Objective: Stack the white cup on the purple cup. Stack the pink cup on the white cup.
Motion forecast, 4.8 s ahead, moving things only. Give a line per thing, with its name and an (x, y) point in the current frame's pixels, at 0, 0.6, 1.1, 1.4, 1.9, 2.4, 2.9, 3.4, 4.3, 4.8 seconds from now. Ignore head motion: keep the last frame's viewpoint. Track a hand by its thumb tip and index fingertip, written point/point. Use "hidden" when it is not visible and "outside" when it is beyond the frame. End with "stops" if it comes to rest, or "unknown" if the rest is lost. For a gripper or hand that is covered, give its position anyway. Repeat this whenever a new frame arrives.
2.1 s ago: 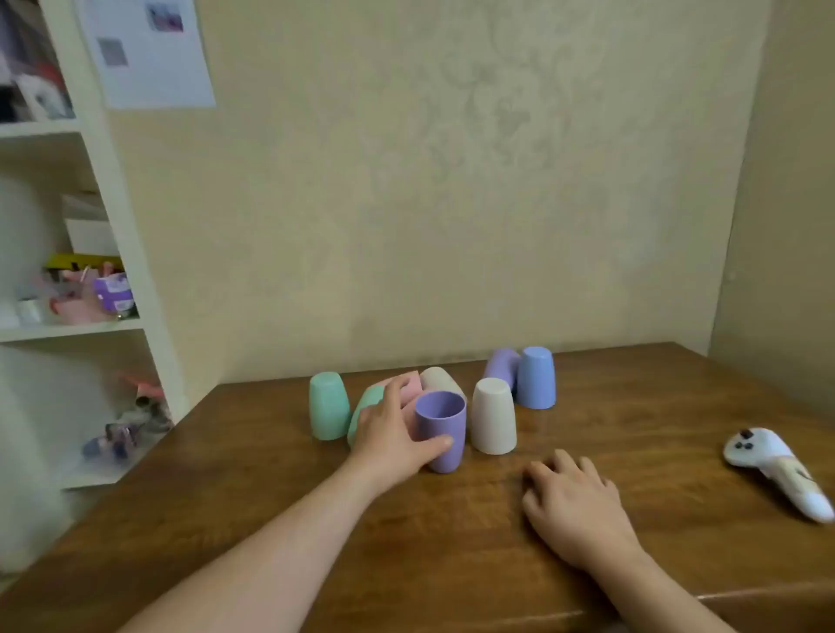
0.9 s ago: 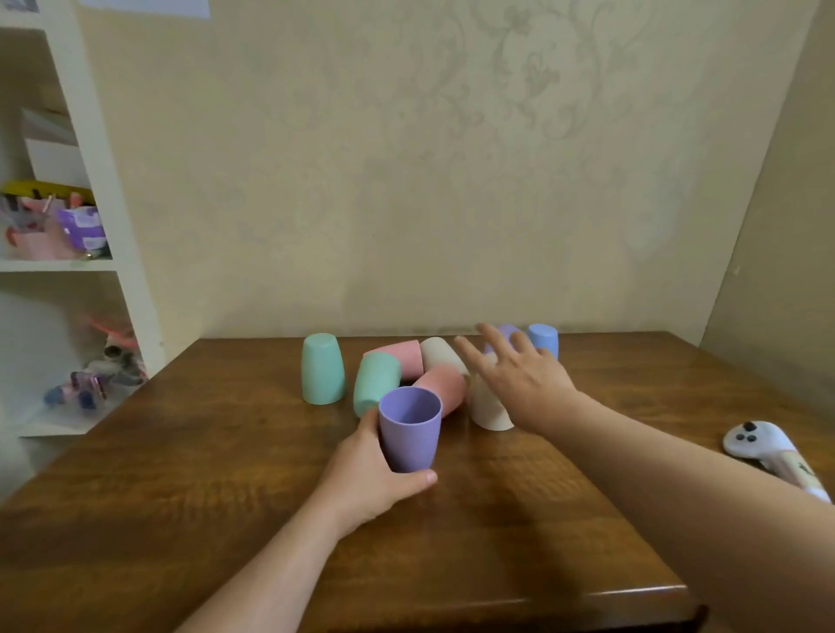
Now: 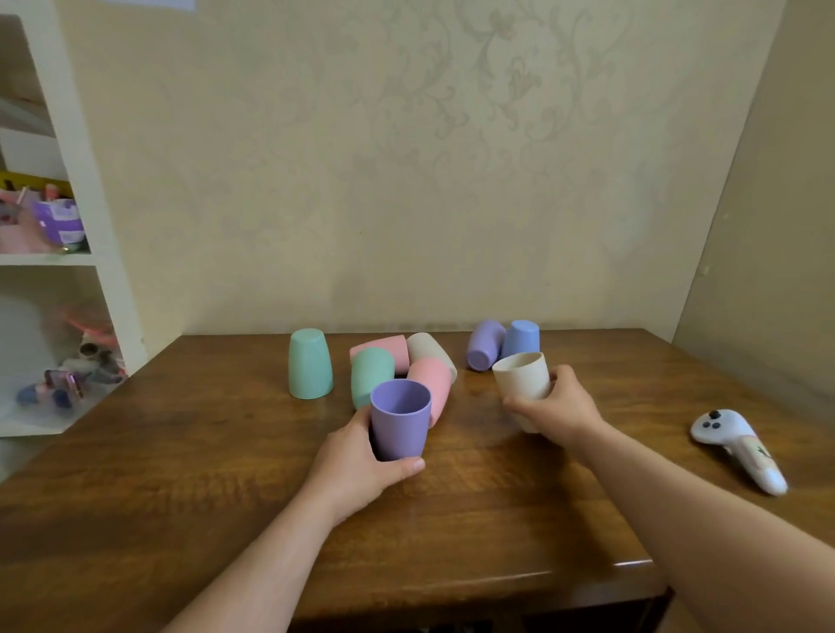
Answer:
purple plastic cup: (401, 419) (401, 417) (396, 435) (400, 431) (399, 432) (401, 432) (399, 425) (398, 424) (461, 400) (458, 401)
white plastic cup: (523, 385) (466, 322) (401, 385) (400, 384) (400, 385) (402, 384) (398, 388) (397, 388) (464, 369) (461, 370)
pink plastic cup: (431, 386) (431, 386) (431, 386) (431, 386) (456, 393) (480, 343) (399, 328) (397, 334) (484, 329) (492, 322)
green plastic cup: (370, 373) (370, 373) (370, 373) (370, 373) (370, 373) (370, 373) (370, 373) (370, 373) (370, 373) (404, 376)
left hand: (427, 458)/(392, 402) (427, 459)/(393, 404) (423, 457)/(394, 408) (424, 456)/(387, 404) (423, 455)/(387, 406) (414, 447)/(389, 401) (417, 441)/(391, 399) (417, 440)/(392, 403) (393, 420)/(382, 421) (416, 370)/(385, 338)
right hand: (506, 399)/(538, 379) (446, 328)/(470, 313) (385, 420)/(414, 370) (478, 400)/(498, 362) (443, 389)/(468, 358) (468, 350)/(487, 323) (382, 352)/(418, 301) (381, 358)/(410, 315) (439, 417)/(465, 387) (438, 419)/(462, 387)

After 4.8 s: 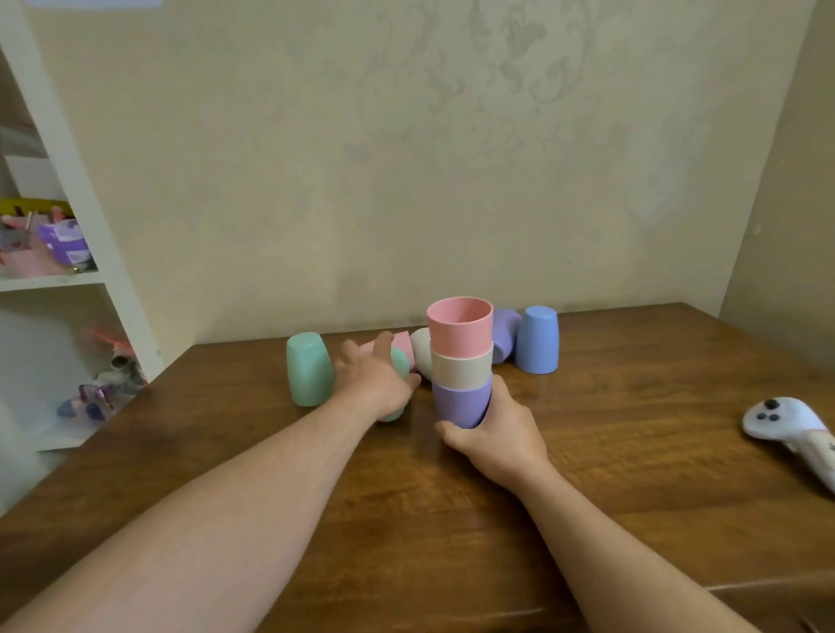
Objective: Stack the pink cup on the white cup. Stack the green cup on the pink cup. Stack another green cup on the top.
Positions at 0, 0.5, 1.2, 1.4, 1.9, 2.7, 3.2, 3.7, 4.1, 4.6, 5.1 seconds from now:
purple plastic cup: (462, 405) (462, 403) (464, 404) (464, 404) (463, 402) (463, 407) (441, 411) (410, 400) (411, 399) (423, 413) (425, 416)
white plastic cup: (462, 371) (462, 369) (465, 369) (463, 368) (462, 368) (464, 372) (441, 377) (408, 366) (409, 365) (422, 378) (422, 379)
pink plastic cup: (461, 329) (461, 330) (462, 333) (461, 332) (463, 326) (471, 341) (435, 340) (398, 331) (397, 333) (410, 347) (413, 349)
green plastic cup: (395, 382) (376, 390) (360, 411) (359, 412) (365, 306) (457, 293) (434, 299) (398, 293) (400, 293) (414, 301) (414, 302)
green plastic cup: (309, 369) (309, 369) (309, 369) (309, 369) (309, 369) (309, 369) (309, 369) (301, 379) (311, 371) (327, 410) (332, 391)
left hand: (418, 371)/(385, 337) (378, 402)/(341, 351) (378, 449)/(335, 378) (386, 458)/(345, 397) (395, 335)/(358, 304) (484, 333)/(451, 296) (289, 391)/(344, 338) (285, 399)/(319, 359) (322, 403)/(299, 349) (359, 432)/(312, 398) (366, 402)/(325, 374)
right hand: (439, 426)/(468, 388) (439, 426)/(469, 385) (439, 427)/(470, 385) (440, 427)/(472, 383) (440, 427)/(470, 384) (438, 428)/(469, 381) (415, 433)/(448, 384) (386, 419)/(418, 381) (386, 420)/(419, 382) (397, 441)/(427, 381) (397, 443)/(431, 381)

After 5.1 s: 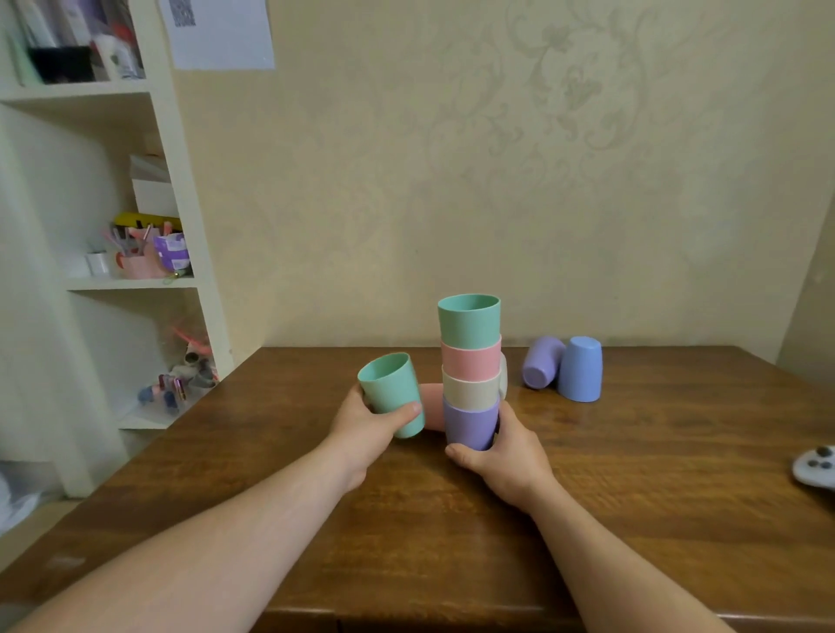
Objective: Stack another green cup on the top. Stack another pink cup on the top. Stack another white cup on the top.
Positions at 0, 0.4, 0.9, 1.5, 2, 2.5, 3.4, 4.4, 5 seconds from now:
purple plastic cup: (471, 427) (469, 425) (471, 425) (471, 423) (470, 426) (471, 423) (470, 425) (456, 420) (406, 400)
white plastic cup: (471, 393) (470, 392) (471, 391) (471, 390) (471, 394) (471, 392) (469, 393) (456, 392) (404, 372)
pink plastic cup: (471, 362) (469, 361) (472, 361) (472, 358) (471, 363) (472, 362) (470, 363) (457, 361) (403, 343)
green plastic cup: (470, 322) (469, 321) (471, 327) (472, 324) (472, 331) (472, 329) (469, 329) (458, 327) (402, 312)
green plastic cup: (393, 394) (381, 252) (457, 256) (468, 286) (471, 279) (474, 278) (474, 284) (457, 288) (398, 278)
pink plastic cup: (433, 406) (433, 406) (433, 406) (350, 486) (376, 430) (379, 341) (467, 230) (461, 248) (399, 244)
left hand: (421, 407)/(384, 381) (400, 252)/(373, 250) (485, 287)/(453, 261) (338, 534)/(371, 453) (389, 463)/(376, 409) (389, 385)/(377, 336) (485, 267)/(453, 246) (479, 440)/(452, 387) (433, 395)/(393, 362)
right hand: (446, 447)/(478, 396) (446, 446)/(479, 395) (445, 443)/(477, 398) (445, 442)/(478, 395) (446, 445)/(477, 397) (447, 446)/(475, 403) (445, 444)/(477, 398) (432, 454)/(462, 410) (495, 396)/(490, 392)

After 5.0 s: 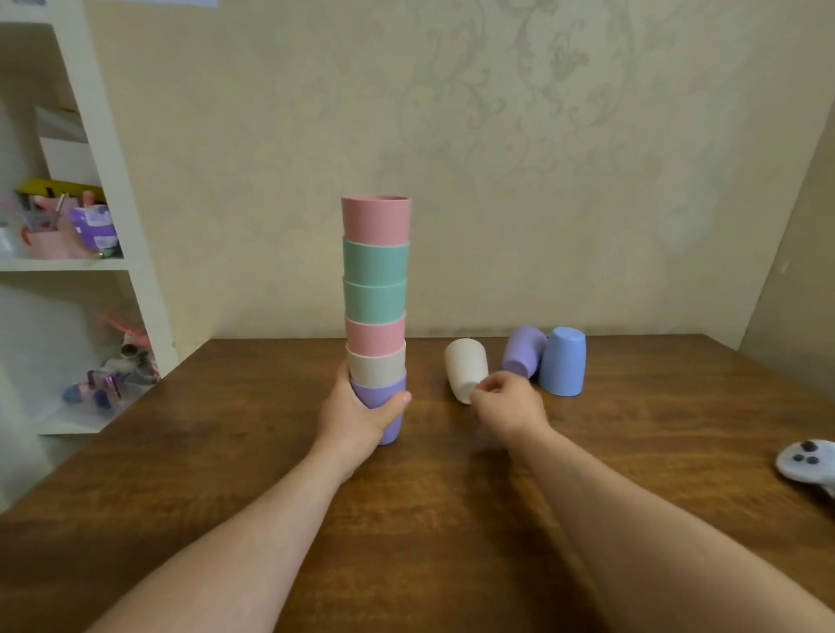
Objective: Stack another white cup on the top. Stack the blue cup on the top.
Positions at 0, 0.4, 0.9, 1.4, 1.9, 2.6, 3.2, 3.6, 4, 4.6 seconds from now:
purple plastic cup: (380, 402) (382, 402) (382, 399) (391, 424) (389, 420) (410, 406) (444, 387) (446, 385) (452, 398) (450, 409)
white plastic cup: (377, 369) (380, 371) (380, 367) (386, 375) (399, 379) (422, 368) (455, 354) (456, 353) (461, 362) (461, 373)
pink plastic cup: (376, 337) (380, 340) (379, 335) (385, 345) (389, 340) (407, 334) (440, 320) (442, 321) (448, 328) (447, 336)
green plastic cup: (374, 301) (381, 306) (380, 302) (386, 311) (386, 313) (406, 308) (439, 296) (441, 296) (447, 304) (446, 310)
green plastic cup: (376, 262) (383, 267) (382, 266) (388, 272) (388, 277) (406, 273) (441, 264) (442, 263) (448, 270) (448, 274)
pink plastic cup: (376, 219) (384, 224) (385, 223) (390, 226) (390, 231) (405, 234) (443, 228) (445, 227) (451, 232) (450, 235)
white plastic cup: (466, 368) (456, 356) (476, 394) (490, 391) (408, 114) (412, 173) (449, 181) (450, 182) (457, 184) (457, 184)
blue plastic cup: (564, 362) (564, 362) (564, 362) (564, 362) (564, 362) (564, 362) (564, 362) (575, 364) (563, 393) (560, 38)
left hand: (411, 396)/(365, 358) (412, 397)/(366, 360) (415, 392)/(358, 358) (418, 380)/(346, 325) (422, 348)/(390, 317) (441, 333)/(407, 311) (470, 328)/(434, 296) (470, 327)/(437, 296) (479, 335)/(443, 303) (484, 341)/(441, 307)
right hand: (479, 395)/(473, 390) (439, 355)/(473, 337) (461, 404)/(484, 370) (469, 405)/(511, 352) (389, 108)/(442, 78) (404, 204)/(422, 172) (541, 345)/(561, 294) (588, 382)/(577, 349) (552, 428)/(562, 374) (531, 48)/(583, 27)

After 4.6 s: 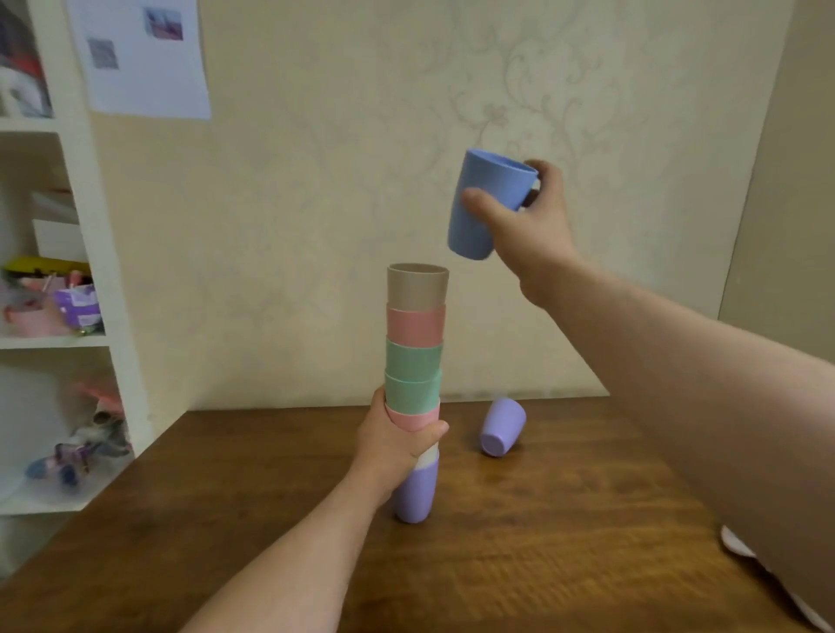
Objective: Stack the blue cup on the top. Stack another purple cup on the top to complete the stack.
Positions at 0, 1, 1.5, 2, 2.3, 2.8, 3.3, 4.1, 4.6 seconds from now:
purple plastic cup: (416, 493) (415, 493) (417, 482) (417, 475) (417, 479) (416, 491) (415, 493) (409, 485) (404, 451)
white plastic cup: (427, 457) (427, 456) (426, 450) (424, 442) (427, 443) (427, 454) (427, 456) (412, 453) (404, 426)
pink plastic cup: (414, 420) (412, 422) (411, 415) (409, 411) (410, 411) (411, 421) (411, 421) (413, 426) (405, 400)
green plastic cup: (412, 395) (411, 398) (410, 391) (408, 387) (410, 389) (410, 397) (410, 398) (413, 397) (405, 375)
green plastic cup: (414, 362) (412, 364) (411, 360) (409, 356) (409, 357) (409, 366) (411, 365) (415, 363) (406, 345)
blue plastic cup: (487, 204) (419, 252) (421, 251) (419, 250) (420, 249) (409, 250) (415, 249) (420, 253) (406, 248)
purple plastic cup: (502, 427) (502, 427) (534, 442) (514, 452) (513, 265) (465, 174) (418, 190) (424, 210) (411, 208)
left hand: (446, 426)/(408, 391) (445, 427)/(407, 391) (443, 425)/(408, 390) (444, 418)/(406, 384) (446, 418)/(406, 386) (443, 427)/(403, 391) (444, 430)/(404, 392) (435, 510)/(408, 449) (416, 480)/(397, 434)
right hand: (469, 197)/(512, 176) (417, 301)/(452, 241) (529, 399)/(576, 411) (492, 454)/(506, 417) (491, 255)/(514, 251) (445, 171)/(487, 160) (393, 210)/(432, 174) (401, 479)/(416, 437) (390, 459)/(408, 418)

